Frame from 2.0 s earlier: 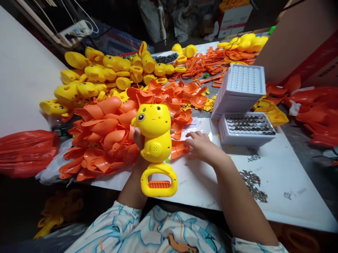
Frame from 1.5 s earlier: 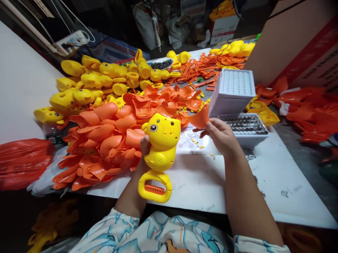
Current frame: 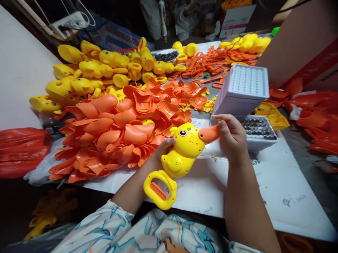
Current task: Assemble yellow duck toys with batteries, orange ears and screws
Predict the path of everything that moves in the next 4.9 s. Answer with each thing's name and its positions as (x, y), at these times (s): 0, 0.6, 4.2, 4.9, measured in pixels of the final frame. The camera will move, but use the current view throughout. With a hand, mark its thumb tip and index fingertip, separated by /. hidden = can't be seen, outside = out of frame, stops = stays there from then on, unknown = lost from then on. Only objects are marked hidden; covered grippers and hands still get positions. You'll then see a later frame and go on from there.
yellow duck toy with handle: (176, 156) (174, 155) (189, 175) (194, 182)
orange lower beak piece: (209, 134) (200, 121) (216, 140) hidden
orange upper beak piece: hidden hidden (251, 158) (223, 145)
right hand: (220, 122)/(211, 118) (209, 126)/(210, 109) (248, 135)/(244, 128) (219, 137)/(225, 124)

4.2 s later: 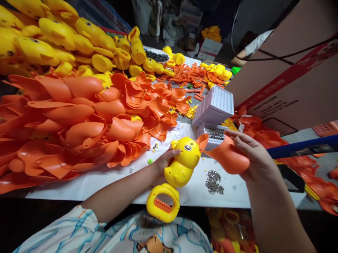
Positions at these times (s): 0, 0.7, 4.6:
yellow duck toy with handle: (178, 172) (182, 179) hidden
orange upper beak piece: (230, 156) (206, 146) hidden
left hand: (181, 151)/(192, 153) (191, 158)/(191, 151) unknown
right hand: (232, 139)/(224, 135) (207, 140)/(207, 130) (177, 142)/(181, 139)

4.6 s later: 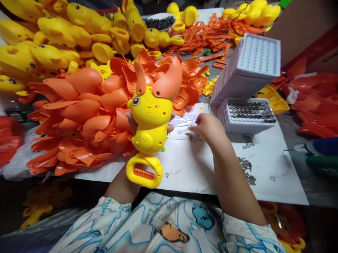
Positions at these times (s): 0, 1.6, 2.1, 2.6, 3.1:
white plastic stick with round end: hidden hidden hidden (196, 122) (203, 121)
right hand: (190, 127)/(196, 122) (197, 132)/(191, 132) (187, 158)/(187, 160) (198, 126)/(195, 123) (204, 122)/(203, 125)

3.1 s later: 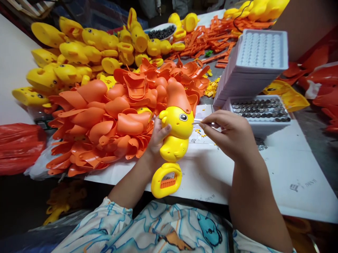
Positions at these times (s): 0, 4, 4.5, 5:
yellow duck toy with handle: (174, 146) (212, 183) (213, 186) (216, 187)
orange lower beak piece: hidden (241, 148) (235, 146) (233, 146)
orange upper beak piece: (178, 96) (216, 139) (211, 137) (211, 141)
white plastic stick with round end: (202, 122) (200, 170) (201, 171) (203, 174)
blue electric screwdriver: outside outside outside (323, 156)
left hand: (172, 123)/(169, 114) (222, 148)/(211, 119) (216, 141)/(204, 123) (228, 159)/(215, 127)

